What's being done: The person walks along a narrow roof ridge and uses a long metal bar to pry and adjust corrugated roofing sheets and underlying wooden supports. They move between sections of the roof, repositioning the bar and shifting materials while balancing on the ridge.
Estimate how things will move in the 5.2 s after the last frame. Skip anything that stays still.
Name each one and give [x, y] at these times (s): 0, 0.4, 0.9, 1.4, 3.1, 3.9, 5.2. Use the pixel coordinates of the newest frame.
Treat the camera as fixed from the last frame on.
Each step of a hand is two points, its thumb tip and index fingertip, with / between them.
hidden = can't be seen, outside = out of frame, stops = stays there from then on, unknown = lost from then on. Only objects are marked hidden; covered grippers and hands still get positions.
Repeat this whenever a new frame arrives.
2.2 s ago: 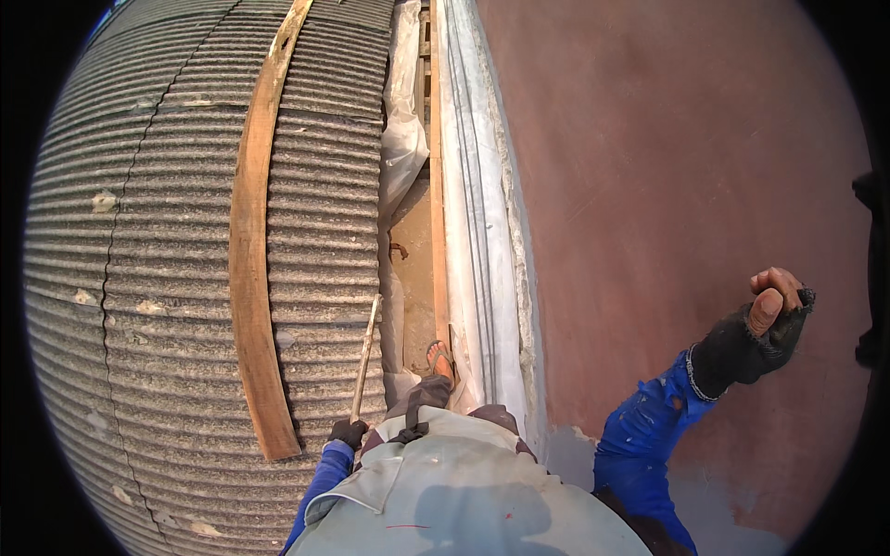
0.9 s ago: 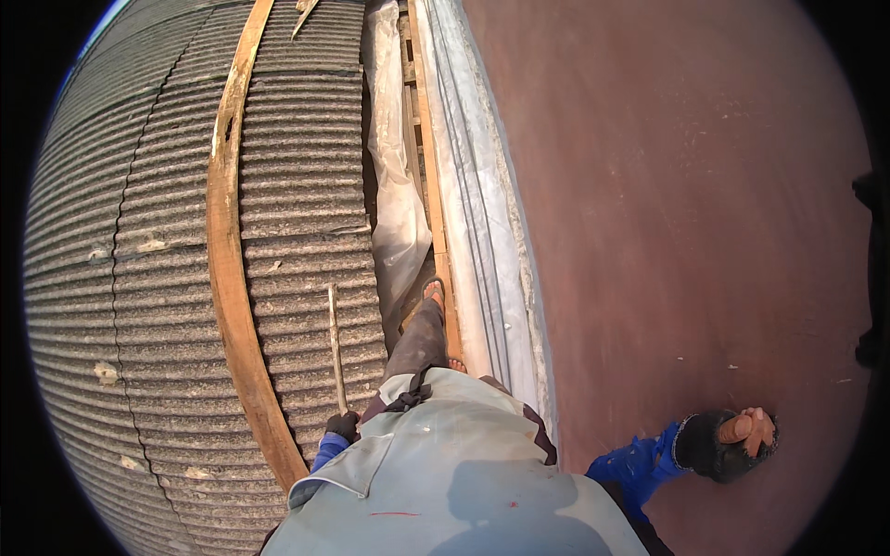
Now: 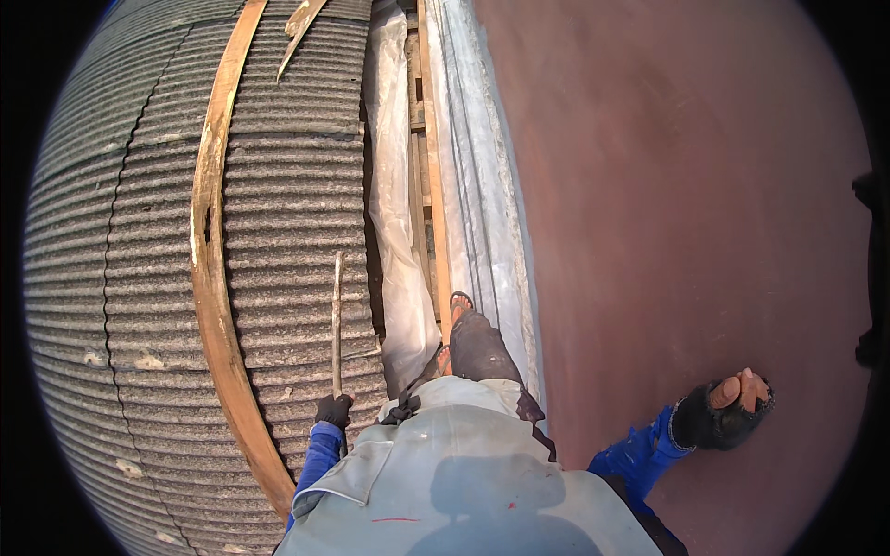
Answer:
long weathered stick-like bar: [337, 331] [338, 254] [342, 178] [354, 36] outside outside [388, 78]
left hand: [351, 396]/[347, 406] [345, 317]/[339, 330] [343, 237]/[337, 248] [362, 65]/[354, 76] outside outside outside
right hand: [738, 383]/[751, 370] [685, 125]/[692, 109] [615, 48]/[636, 45] outside [485, 1]/outside outside [387, 63]/[382, 56]

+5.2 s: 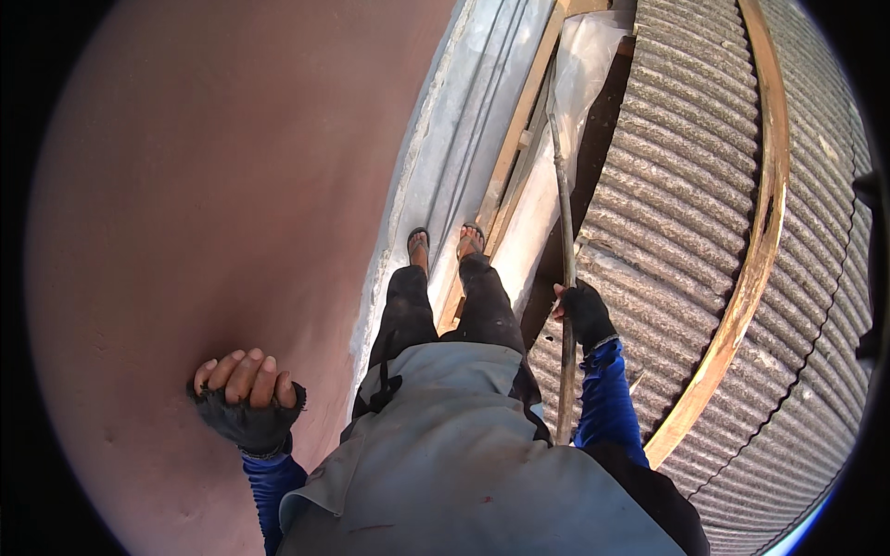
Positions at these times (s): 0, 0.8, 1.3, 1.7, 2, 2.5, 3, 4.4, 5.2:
long weathered stick-like bar: [567, 257] [563, 288] [546, 326] [526, 340] [527, 322] [510, 320] [503, 296] [485, 270] [488, 284]
long thin gray metal rod: [466, 153] [466, 153] [466, 153] [466, 153] [466, 153] [466, 153] [445, 224] [446, 234] [437, 232]
left hand: [263, 383]/[256, 369] [271, 366]/[275, 360] [276, 372]/[273, 366] [276, 366]/[274, 359] [271, 363]/[269, 352] [370, 324]/[370, 306] [428, 283]/[424, 276] [436, 280]/[432, 279] [426, 275]/[426, 279]
right hand: [558, 287]/[560, 306] [551, 316]/[556, 326] [532, 362]/[533, 372] [514, 381]/[521, 382] [519, 365]/[527, 363] [507, 367]/[518, 363] [509, 352]/[519, 348] [497, 296]/[506, 280] [508, 323]/[517, 326]

